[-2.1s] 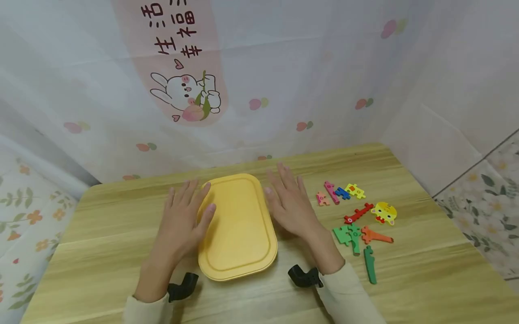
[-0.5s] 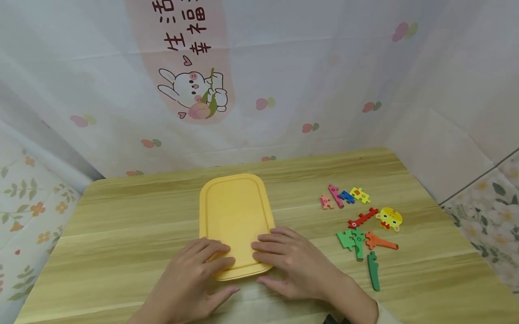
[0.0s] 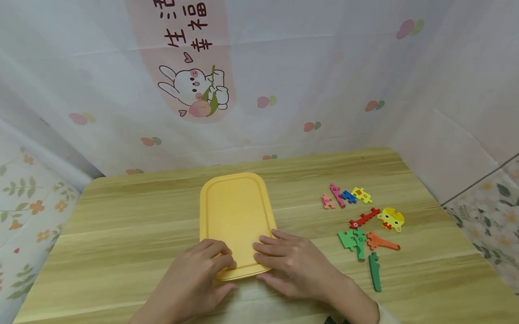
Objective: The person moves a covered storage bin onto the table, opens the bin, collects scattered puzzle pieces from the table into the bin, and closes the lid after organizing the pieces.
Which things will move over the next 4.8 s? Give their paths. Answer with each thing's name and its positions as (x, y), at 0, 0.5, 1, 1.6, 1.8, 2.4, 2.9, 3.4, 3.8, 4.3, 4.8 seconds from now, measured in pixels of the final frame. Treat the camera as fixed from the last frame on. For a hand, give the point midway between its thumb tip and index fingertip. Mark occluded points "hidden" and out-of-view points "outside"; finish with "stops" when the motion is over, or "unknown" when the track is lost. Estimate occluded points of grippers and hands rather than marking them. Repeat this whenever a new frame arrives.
left hand: (236, 279) (235, 279) (234, 280) (234, 279) (236, 279) (236, 278) (237, 276) (237, 277) (238, 277) (220, 232) (203, 214)
right hand: (257, 269) (258, 269) (258, 271) (258, 270) (259, 269) (268, 244) (279, 206) (274, 211) stops

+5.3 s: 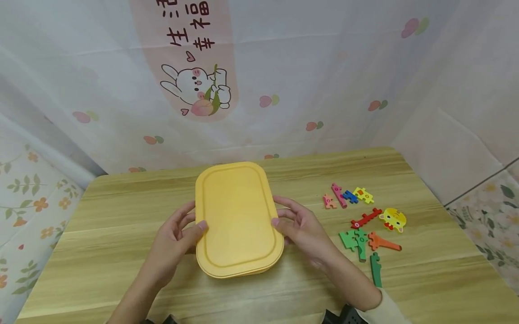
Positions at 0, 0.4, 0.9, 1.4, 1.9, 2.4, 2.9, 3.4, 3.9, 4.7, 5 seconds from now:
yellow plastic bin lid: (238, 217) (234, 219) (227, 218) (198, 226) (185, 236) (175, 239) (165, 240) (161, 242) (168, 246) (170, 249) (170, 250)
left hand: (204, 213) (202, 215) (194, 215) (167, 225) (151, 235) (138, 240) (132, 242) (128, 243) (137, 246) (144, 249) (143, 251)

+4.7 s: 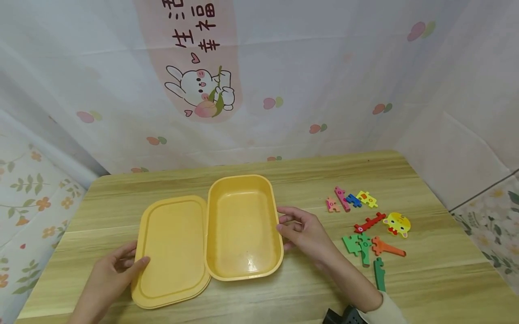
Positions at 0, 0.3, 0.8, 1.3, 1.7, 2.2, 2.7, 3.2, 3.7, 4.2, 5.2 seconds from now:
left hand: (146, 250) (145, 252) (145, 253) (148, 243) (178, 226) (193, 216) (208, 220) stops
right hand: (279, 219) (279, 219) (279, 219) (279, 220) (279, 219) (278, 219) (278, 219) (278, 219) (278, 219) (279, 215) (309, 200)

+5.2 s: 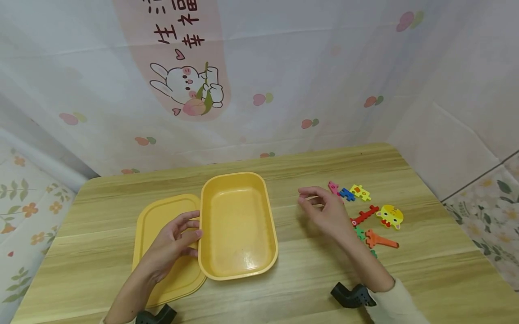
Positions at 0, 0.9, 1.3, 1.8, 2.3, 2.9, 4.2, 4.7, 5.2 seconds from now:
right hand: (302, 196) (321, 193) (325, 193) (328, 193) (331, 194) (329, 196) (328, 194) (325, 192) (324, 192)

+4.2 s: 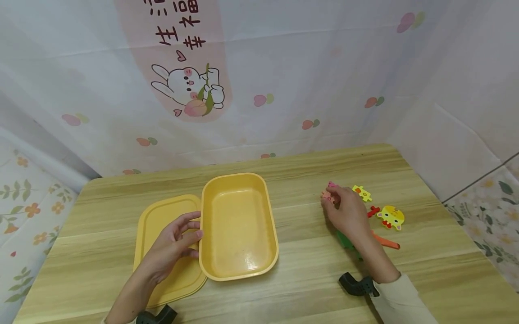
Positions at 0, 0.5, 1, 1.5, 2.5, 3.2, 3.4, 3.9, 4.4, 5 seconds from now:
small salmon-pink puzzle piece: (327, 196) (326, 194) (323, 193) (320, 193) (313, 194) (309, 196) (305, 196) (303, 197) (300, 199) (292, 203)
right hand: (328, 195) (326, 193) (324, 193) (321, 194) (314, 193) (310, 194) (308, 194) (306, 194) (302, 195) (293, 200)

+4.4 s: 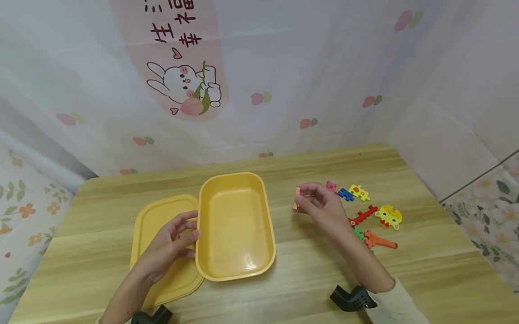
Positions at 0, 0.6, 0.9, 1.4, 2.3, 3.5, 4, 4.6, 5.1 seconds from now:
small salmon-pink puzzle piece: (297, 198) (289, 202) (286, 205) (280, 208) (272, 214) (262, 222) (258, 226) (256, 227) (253, 231)
right hand: (299, 194) (290, 200) (288, 201) (283, 204) (273, 211) (262, 222) (259, 228) (256, 232) (253, 235)

